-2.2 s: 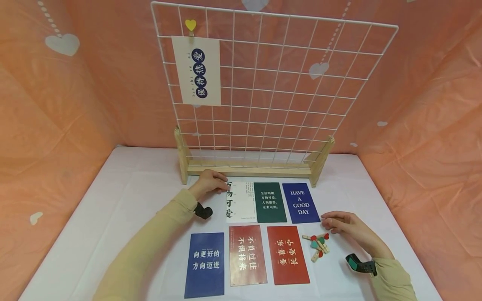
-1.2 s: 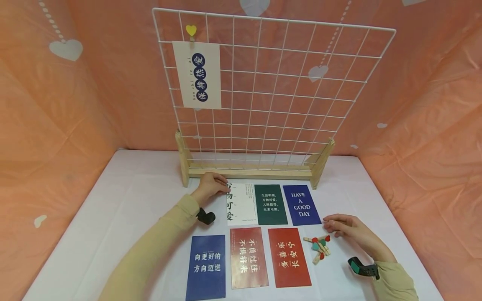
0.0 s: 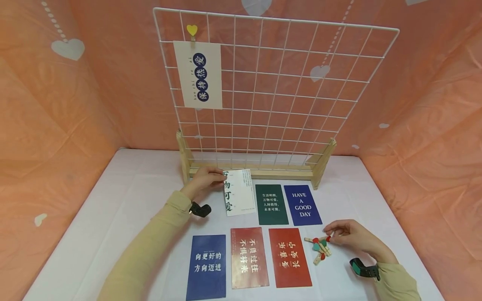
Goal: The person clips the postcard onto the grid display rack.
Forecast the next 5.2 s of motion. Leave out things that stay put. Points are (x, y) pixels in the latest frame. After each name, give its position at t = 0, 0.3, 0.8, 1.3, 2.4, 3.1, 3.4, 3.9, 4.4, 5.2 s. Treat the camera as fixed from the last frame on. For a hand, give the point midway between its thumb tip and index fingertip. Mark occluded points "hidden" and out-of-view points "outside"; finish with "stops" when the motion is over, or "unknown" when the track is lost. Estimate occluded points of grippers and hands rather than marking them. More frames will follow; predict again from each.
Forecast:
white postcard with dark green calligraphy: (239, 192) (238, 192) (237, 191) (234, 190) (229, 186) (232, 184) (231, 182) (233, 179) (235, 177) (240, 173)
wooden clip with red heart: (327, 239) (327, 239) (326, 238) (326, 236) (326, 231) (315, 206) (307, 199) (298, 186) (290, 178) (280, 171)
left hand: (222, 176) (221, 175) (219, 174) (216, 174) (210, 172) (212, 168) (212, 166) (215, 162) (217, 160) (221, 156)
right hand: (325, 237) (324, 237) (324, 238) (323, 238) (328, 232) (316, 208) (306, 200) (298, 184) (289, 175) (280, 168)

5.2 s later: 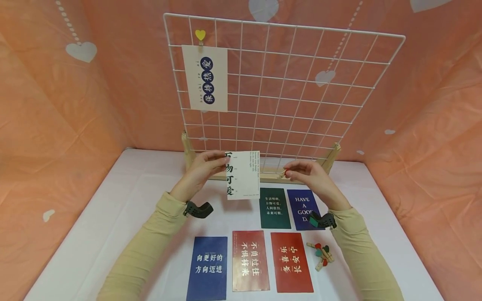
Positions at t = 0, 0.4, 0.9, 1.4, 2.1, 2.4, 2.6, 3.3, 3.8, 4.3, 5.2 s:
white postcard with dark green calligraphy: (243, 175) (243, 171) (246, 160) (248, 152) (249, 140) (251, 134) (251, 132) (250, 121) (250, 113) (252, 104) (253, 94)
wooden clip with red heart: (284, 174) (279, 171) (277, 161) (277, 151) (276, 137) (274, 133) (274, 129) (273, 117) (273, 109) (273, 98) (276, 75)
left hand: (225, 158) (225, 152) (226, 142) (229, 133) (230, 119) (230, 113) (231, 110) (229, 99) (228, 91) (229, 82) (231, 70)
right hand: (283, 172) (278, 167) (277, 157) (277, 148) (277, 134) (275, 129) (275, 126) (275, 113) (274, 106) (274, 95) (277, 71)

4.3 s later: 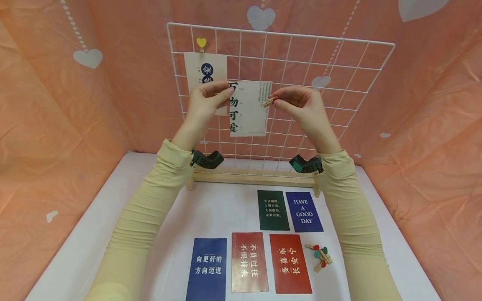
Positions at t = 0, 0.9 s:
wooden clip with red heart: (270, 102) (273, 80)
left hand: (229, 86) (230, 75)
right hand: (271, 99) (274, 77)

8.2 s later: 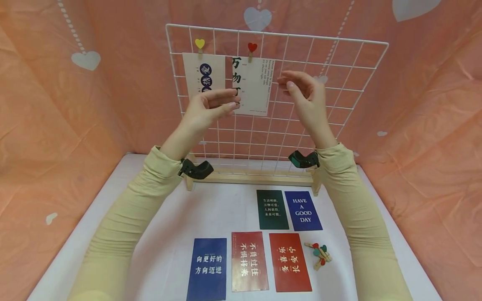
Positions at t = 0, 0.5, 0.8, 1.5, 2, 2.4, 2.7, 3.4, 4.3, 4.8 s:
left hand: (232, 98) (229, 110) (229, 116) (232, 134) (235, 152) (236, 166) (241, 174) (245, 183) (250, 189) (253, 188)
right hand: (282, 77) (287, 91) (289, 100) (296, 125) (300, 146) (306, 161) (306, 171) (312, 187) (317, 207) (319, 213)

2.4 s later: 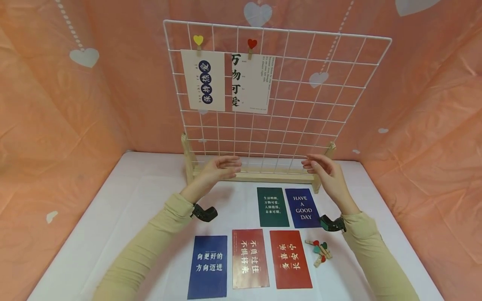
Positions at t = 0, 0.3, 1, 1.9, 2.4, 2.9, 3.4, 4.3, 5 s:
left hand: (236, 164) (241, 172) (245, 181) (251, 187) (253, 186) (254, 187) (255, 188) stops
right hand: (306, 159) (307, 170) (313, 185) (317, 205) (319, 212) (320, 215) (319, 217) (316, 222) (315, 225)

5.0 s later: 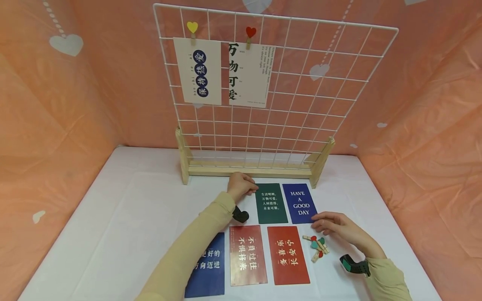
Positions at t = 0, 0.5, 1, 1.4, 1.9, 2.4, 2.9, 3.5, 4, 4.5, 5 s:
dark green postcard: (270, 203) (271, 203) (271, 203) (270, 203) (269, 198) (269, 195) (269, 194) (269, 191) (268, 189) stops
wooden clip with red heart: (310, 238) (310, 238) (310, 238) (310, 238) (310, 238) (310, 238) (310, 239) (311, 238) (311, 233) (312, 227) (310, 218)
left hand: (254, 186) (254, 185) (253, 184) (253, 183) (252, 179) (251, 176) (251, 174) (251, 171) (249, 171) stops
right hand: (314, 221) (313, 227) (313, 227) (313, 231) (312, 236) (311, 237) (311, 239) (312, 239) (313, 235) (313, 229) (311, 219)

